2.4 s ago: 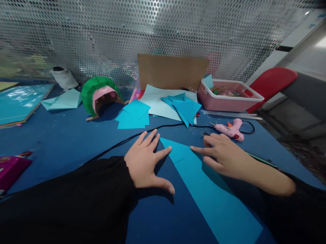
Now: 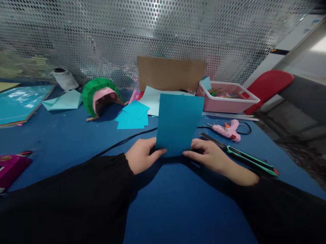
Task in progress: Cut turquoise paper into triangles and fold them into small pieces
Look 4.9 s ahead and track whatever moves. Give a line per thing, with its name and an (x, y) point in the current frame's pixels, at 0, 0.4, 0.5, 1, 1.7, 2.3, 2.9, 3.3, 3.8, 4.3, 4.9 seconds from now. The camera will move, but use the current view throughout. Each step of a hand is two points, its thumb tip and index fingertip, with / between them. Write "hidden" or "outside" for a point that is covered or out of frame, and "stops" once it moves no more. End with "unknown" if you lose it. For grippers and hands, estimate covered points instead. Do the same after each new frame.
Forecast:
turquoise paper strip: (178, 127) (172, 130) (172, 134) (172, 139) (170, 139) (169, 138) stops
left hand: (165, 150)/(167, 147) (165, 152)/(158, 133) (166, 154)/(158, 130) (164, 154)/(154, 123) (164, 153)/(155, 125) (164, 155)/(156, 126) (163, 155)/(160, 131) (161, 157)/(178, 158) (172, 170)/(178, 159) (157, 170)/(155, 170) (156, 169)/(153, 171)
right hand: (183, 152)/(189, 156) (181, 153)/(191, 159) (181, 153)/(193, 160) (183, 153)/(195, 159) (182, 153)/(191, 157) (181, 153)/(191, 157) (181, 153)/(190, 156) (181, 153)/(190, 156) (181, 153)/(190, 156) (182, 152)/(186, 145) (180, 161)/(174, 162)

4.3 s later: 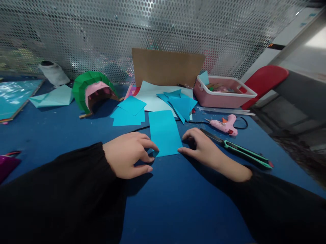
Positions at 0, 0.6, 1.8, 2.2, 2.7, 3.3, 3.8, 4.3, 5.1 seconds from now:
green and black utility knife: (237, 148) (237, 148) (213, 135) (214, 135) (206, 141) (211, 151) (212, 152) (211, 154) (205, 153)
left hand: (153, 168)/(152, 167) (153, 166)/(150, 168) (166, 174)/(172, 153) (165, 171)/(171, 152) (166, 168)/(170, 161) (174, 193)/(177, 154) unknown
right hand: (180, 148)/(183, 141) (177, 157)/(171, 158) (205, 137)/(197, 131) (207, 135)/(200, 129) (204, 144)/(191, 139) (211, 154)/(189, 150) (213, 155)/(191, 153) (214, 156)/(193, 155) (206, 157)/(185, 154)

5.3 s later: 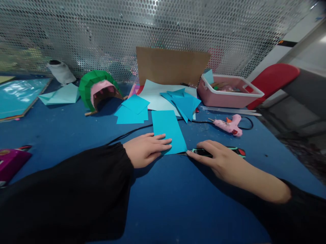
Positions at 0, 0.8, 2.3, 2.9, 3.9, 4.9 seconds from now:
turquoise paper strip: (168, 131) (169, 131) (168, 132) (168, 131) (166, 128) (186, 170)
green and black utility knife: (208, 152) (206, 156) (198, 158) (234, 145) (236, 148) (236, 148)
folded turquoise paper triangle: hidden hidden hidden hidden (173, 144) (189, 101)
left hand: (160, 152)/(173, 147) (157, 150)/(173, 148) (154, 147)/(173, 148) (166, 159)/(170, 149) (157, 144)/(168, 134) (161, 147)/(171, 139)
right hand: (209, 156)/(188, 153) (206, 158)/(186, 155) (205, 159)/(184, 163) (234, 152)/(221, 143) (187, 146)/(186, 150) (179, 128)/(179, 123)

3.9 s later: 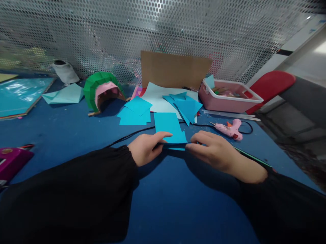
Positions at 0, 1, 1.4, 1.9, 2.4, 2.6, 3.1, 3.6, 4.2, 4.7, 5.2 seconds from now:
turquoise paper strip: (170, 130) (190, 172) (195, 169) (193, 170) (193, 175) stops
folded turquoise paper triangle: (176, 146) (193, 105) stops
left hand: (161, 145)/(171, 136) (165, 149)/(174, 141) (179, 179)/(180, 156) (180, 186)/(182, 160) (160, 159)/(174, 140) (161, 162)/(174, 141) (166, 164)/(172, 141) (169, 168)/(175, 146) (165, 155)/(167, 143) (168, 162)/(173, 146) (165, 155)/(168, 138)
right hand: (191, 148)/(189, 152) (183, 130)/(182, 126) (185, 136)/(185, 128) (196, 149)/(190, 132) (191, 159)/(177, 157) (191, 161)/(177, 159) (193, 166)/(176, 160) stops

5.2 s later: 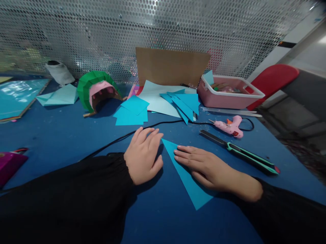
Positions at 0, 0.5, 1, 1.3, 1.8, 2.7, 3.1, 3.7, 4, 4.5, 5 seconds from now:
turquoise paper strip: (190, 176) (189, 175) (189, 175) (190, 176) (193, 175) (194, 174) (189, 183) (188, 155) (180, 171) (179, 162) (178, 151)
left hand: (161, 156)/(164, 138) (176, 181)/(172, 147) (175, 191)/(174, 151) (175, 193)/(175, 150) (173, 196)/(174, 151) (175, 182)/(174, 152) (175, 160)/(178, 155) (165, 154)/(171, 145) (165, 176)/(178, 161) (163, 158)/(167, 163) (167, 158)/(165, 154)
right hand: (191, 168)/(174, 160) (192, 167)/(175, 160) (191, 167)/(175, 160) (187, 164)/(173, 153) (180, 156)/(164, 142) (203, 157)/(204, 156) (190, 160)/(194, 162) (201, 160)/(194, 139) (195, 172)/(186, 170) (197, 173)/(188, 172) (187, 162)/(185, 161)

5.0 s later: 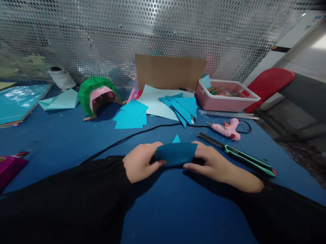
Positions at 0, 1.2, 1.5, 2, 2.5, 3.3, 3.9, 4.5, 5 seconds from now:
turquoise paper strip: (176, 154) (170, 152) (170, 152) (168, 152) (165, 153) (170, 154) stops
green and black utility knife: (238, 154) (238, 154) (238, 154) (238, 154) (238, 154) (238, 154) (238, 154) (231, 151) (213, 145)
left hand: (165, 161)/(164, 157) (163, 164)/(156, 130) (163, 165)/(157, 129) (161, 165)/(162, 139) (159, 163)/(161, 142) (163, 167)/(163, 142) (162, 166)/(165, 142) (169, 166)/(163, 145) (167, 166)/(165, 144)
right hand: (185, 165)/(183, 164) (184, 161)/(190, 163) (184, 161)/(190, 163) (186, 166)/(173, 169) (175, 170)/(156, 171) (195, 171)/(178, 171) (217, 166)/(200, 166) (230, 156)/(219, 145) (215, 149)/(200, 144)

